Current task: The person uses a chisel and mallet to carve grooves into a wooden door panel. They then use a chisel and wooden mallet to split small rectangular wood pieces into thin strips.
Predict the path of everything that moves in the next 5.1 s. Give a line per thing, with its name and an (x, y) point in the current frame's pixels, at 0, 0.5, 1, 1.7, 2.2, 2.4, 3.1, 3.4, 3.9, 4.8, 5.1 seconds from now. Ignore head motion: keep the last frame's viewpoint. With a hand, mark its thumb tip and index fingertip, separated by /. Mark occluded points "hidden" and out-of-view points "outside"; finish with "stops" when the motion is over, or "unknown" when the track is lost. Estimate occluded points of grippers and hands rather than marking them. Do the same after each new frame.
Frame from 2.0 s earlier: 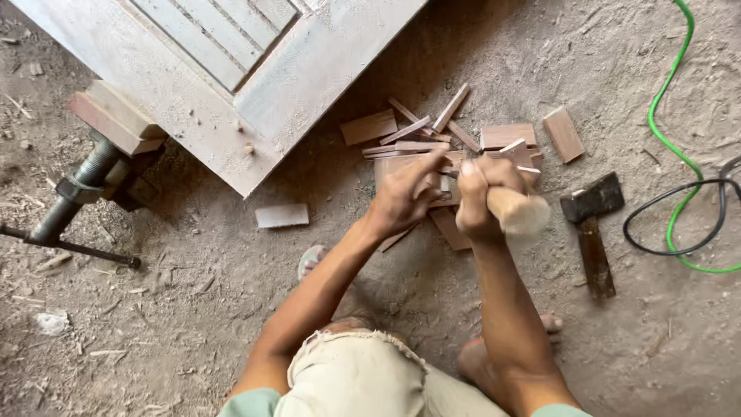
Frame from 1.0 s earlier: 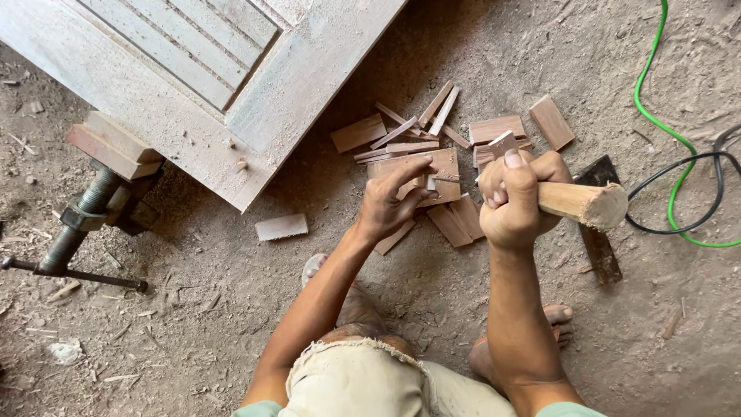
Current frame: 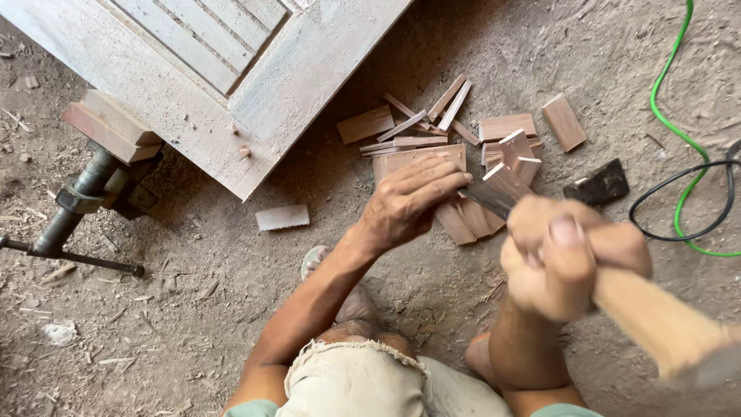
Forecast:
chisel with wooden handle: (579, 272) (491, 210) (479, 189) (547, 203) (541, 220) (537, 220) (524, 226) (533, 241) (521, 185) (697, 263) (587, 217)
narrow wood piece: (437, 182) (437, 180) (438, 179) (390, 163) (436, 190) (437, 189) (437, 191) (436, 181) (434, 165) (465, 112) (465, 112)
small rectangular wood piece: hidden hidden hidden hidden hidden hidden hidden hidden hidden (533, 135) (471, 146)
left hand: (437, 194)/(452, 178) (442, 190)/(460, 171) (434, 184)/(440, 153) (364, 148)/(376, 135) (437, 197)/(443, 178) (440, 196)/(443, 177) (442, 189)/(448, 177) (445, 180)/(454, 164) (447, 178)/(448, 137) (524, 153)/(535, 123) (450, 144)/(449, 122)
right hand: (545, 212)/(561, 231) (505, 204)/(518, 223) (466, 161)/(473, 181) (544, 164)/(547, 189) (528, 190)/(535, 210) (522, 189)/(530, 212) (509, 195)/(520, 215) (515, 223)/(519, 237) (507, 160)/(515, 180) (719, 235)/(707, 257) (574, 188)/(563, 203)

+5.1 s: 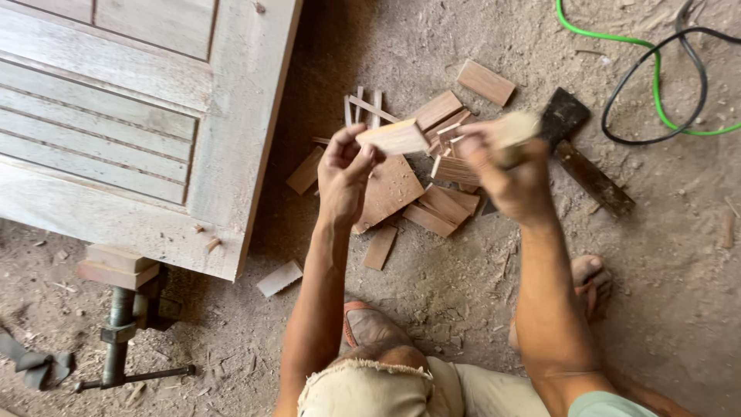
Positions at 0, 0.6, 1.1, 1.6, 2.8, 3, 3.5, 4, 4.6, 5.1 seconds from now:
chisel with wooden handle: (504, 162) (415, 169) (411, 175) (428, 165) (421, 186) (411, 195) (404, 237) (422, 180) (453, 181) (447, 189)
small rectangular wood piece: (393, 138) (357, 170) (351, 193) (360, 185) (382, 195) (393, 192) (391, 193) (389, 194) (376, 193) (379, 193)
left hand: (370, 146)/(364, 125) (364, 204)/(335, 165) (373, 201)/(336, 157) (383, 187)/(363, 161) (390, 207)/(367, 162) (394, 209)/(385, 174) (397, 207)/(384, 177) (388, 203)/(368, 167) (381, 194)/(371, 171) (396, 201)/(362, 161)
right hand: (475, 141)/(478, 158) (380, 162)/(378, 176) (384, 178)/(387, 171) (394, 152)/(409, 170) (401, 163)/(423, 183) (381, 174)/(405, 196) (355, 214)/(378, 234) (386, 162)/(404, 176) (429, 151)/(450, 174) (421, 163)/(443, 182)

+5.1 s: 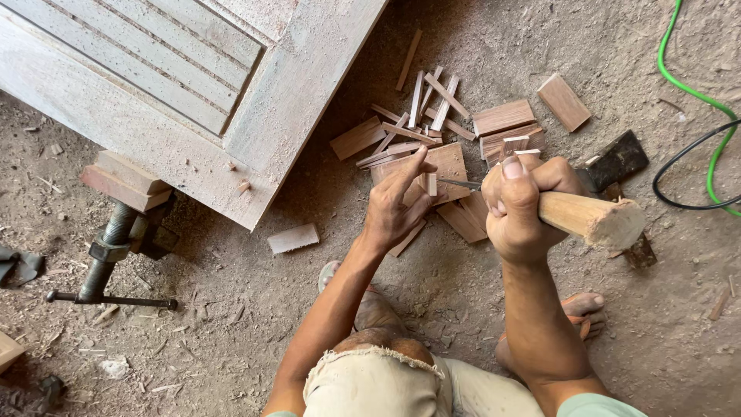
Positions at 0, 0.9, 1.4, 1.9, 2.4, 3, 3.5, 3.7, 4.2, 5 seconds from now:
chisel with wooden handle: (533, 204) (489, 215) (473, 181) (535, 179) (518, 193) (486, 199) (489, 228) (447, 169) (438, 153) outside
small rectangular wood piece: (430, 184) (430, 185) (431, 186) (405, 172) (426, 179) (434, 185) (421, 186) (416, 186) (401, 168) hidden
small rectangular wood piece: hidden hidden hidden hidden hidden hidden hidden (507, 182) (507, 182) (530, 181)
left hand: (442, 196)/(425, 146) (447, 196)/(446, 171) (430, 196)/(426, 156) (412, 179)/(410, 160) (432, 188)/(428, 163) (436, 190)/(435, 171) (430, 182)/(434, 160) (433, 183)/(434, 156) (410, 172)/(411, 152) (506, 182)/(544, 166)
right hand: (514, 170)/(527, 195) (477, 202)/(492, 226) (445, 166)/(459, 183) (515, 144)/(530, 170) (498, 161)/(511, 185) (465, 169)/(471, 195) (441, 199)/(445, 211) (416, 143)/(425, 169) (416, 141)/(419, 151) outside

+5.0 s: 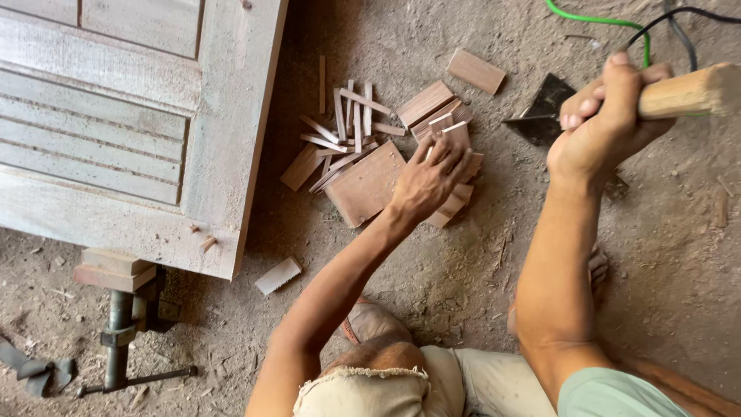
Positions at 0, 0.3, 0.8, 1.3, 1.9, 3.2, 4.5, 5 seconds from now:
chisel with wooden handle: (619, 104) (597, 118) (526, 113) (451, 135) (438, 154) (438, 164) (437, 123) (438, 118)
small rectangular wood piece: (463, 166) (418, 163) (344, 179) (296, 204) (358, 231) (271, 229) hidden hidden
left hand: (444, 173)/(470, 147) (427, 184)/(422, 146) (336, 188)/(318, 154) (283, 210)/(265, 188) (376, 233)/(358, 210) (227, 235)/(253, 194) unknown
right hand: (621, 59)/(625, 100) (593, 77)/(603, 113) (513, 72)/(531, 106) (426, 102)/(449, 126) (410, 121)/(431, 153) (415, 127)/(436, 148) (404, 95)/(424, 110) (415, 88)/(434, 110)

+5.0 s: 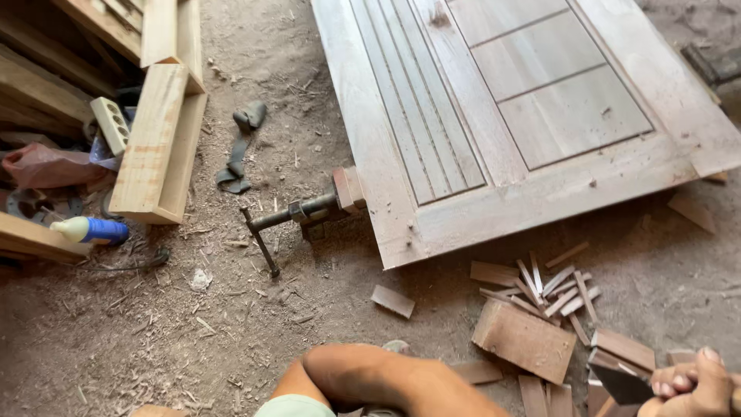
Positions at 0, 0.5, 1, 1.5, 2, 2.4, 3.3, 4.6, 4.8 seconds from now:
chisel with wooden handle: (695, 396) outside (681, 412) (665, 406) outside (625, 355) (592, 359) (661, 405) (639, 371)
small rectangular wood piece: hidden (544, 321) (546, 346) (555, 347) (577, 364) (560, 349) (556, 351) (562, 357) (557, 360)
left hand: outside (545, 345)/(563, 300) (546, 367)/(564, 329) (540, 359)/(567, 307) (565, 374)/(582, 350) (550, 358)/(566, 346) (549, 359)/(571, 321) (552, 364)/(575, 345) (558, 359)/(580, 347)
right hand: (705, 360)/(699, 389) (738, 389)/outside (683, 379)/(682, 402) (654, 374)/(654, 397) (644, 378)/(647, 403) (611, 327)/(609, 338) (594, 337)/(594, 353) (650, 361)/(654, 387) (642, 357)/(646, 376)

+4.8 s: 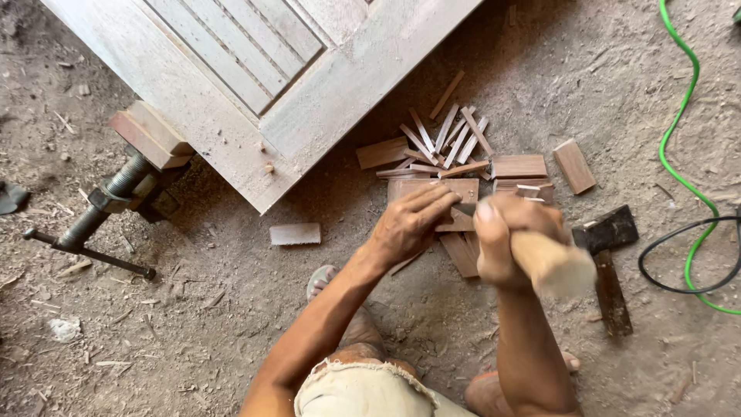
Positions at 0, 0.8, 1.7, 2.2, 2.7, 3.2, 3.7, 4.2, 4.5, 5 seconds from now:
chisel with wooden handle: (515, 240) (477, 179) (544, 226) (501, 248) (513, 229) (507, 203) (495, 189) (528, 182) (664, 243) (659, 296)
small rectangular wood piece: (449, 217) hidden (446, 201) (451, 215) (445, 203) (447, 192) (450, 202) (454, 179) (427, 157) hidden
left hand: (450, 214)/(463, 195) (444, 200)/(453, 161) (451, 212)/(452, 175) (453, 208)/(462, 193) (452, 212)/(463, 192) (447, 214)/(454, 180) (447, 212)/(463, 188) (452, 187)/(455, 166) (436, 154)/(419, 122) (530, 242)/(556, 196)
right hand: (514, 223)/(523, 240) (461, 178)/(466, 187) (528, 195)/(539, 215) (480, 220)/(488, 236) (498, 255)/(519, 268) (481, 190)/(485, 203) (471, 180)/(477, 195) (521, 163)/(511, 180) (678, 213)/(667, 239) (712, 246)/(686, 262)

